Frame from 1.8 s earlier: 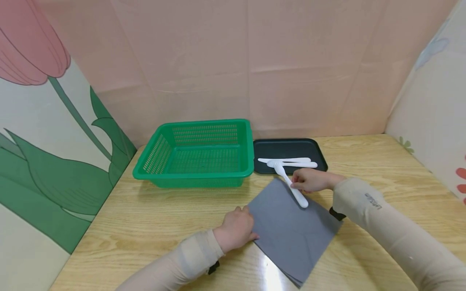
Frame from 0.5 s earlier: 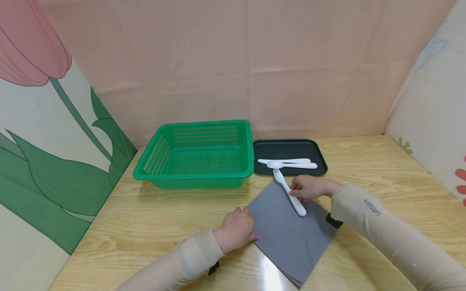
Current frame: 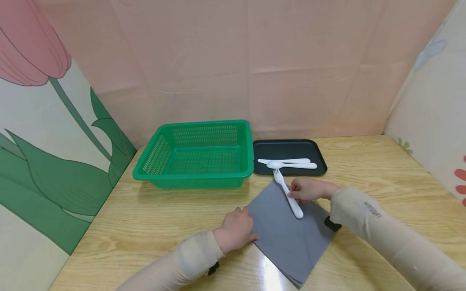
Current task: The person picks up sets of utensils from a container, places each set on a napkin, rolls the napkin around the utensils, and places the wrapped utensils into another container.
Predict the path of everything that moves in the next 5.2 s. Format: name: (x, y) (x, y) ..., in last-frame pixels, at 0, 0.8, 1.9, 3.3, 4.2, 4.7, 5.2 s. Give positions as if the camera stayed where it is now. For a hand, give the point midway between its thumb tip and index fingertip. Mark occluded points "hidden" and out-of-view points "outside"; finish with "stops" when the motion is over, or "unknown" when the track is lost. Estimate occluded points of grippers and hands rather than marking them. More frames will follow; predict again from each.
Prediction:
white plastic fork: (288, 193) (286, 196) (283, 199) (280, 200) stops
right hand: (299, 197) (297, 200) (295, 204) (292, 206) (288, 207) stops

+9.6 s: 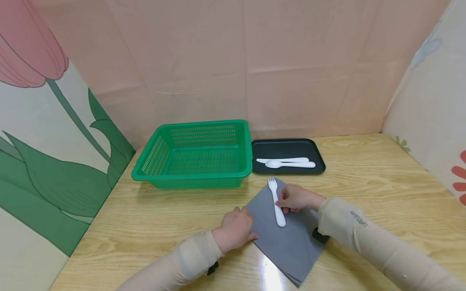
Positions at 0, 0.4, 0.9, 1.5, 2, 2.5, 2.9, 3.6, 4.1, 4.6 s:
right hand: (288, 206) (288, 204) (289, 201) (290, 198) (290, 195) (291, 193) (293, 191) (295, 188) (298, 183) (299, 181)

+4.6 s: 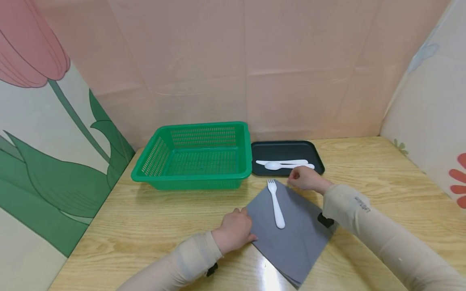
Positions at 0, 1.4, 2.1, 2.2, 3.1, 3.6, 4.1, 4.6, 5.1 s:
right hand: (299, 183) (305, 172) (309, 168) stops

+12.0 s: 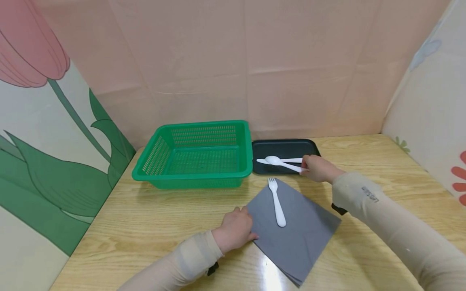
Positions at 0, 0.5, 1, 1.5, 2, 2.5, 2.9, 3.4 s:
right hand: (310, 172) (310, 173) (310, 174) (309, 176) (308, 178) (308, 179) (307, 181) (306, 184)

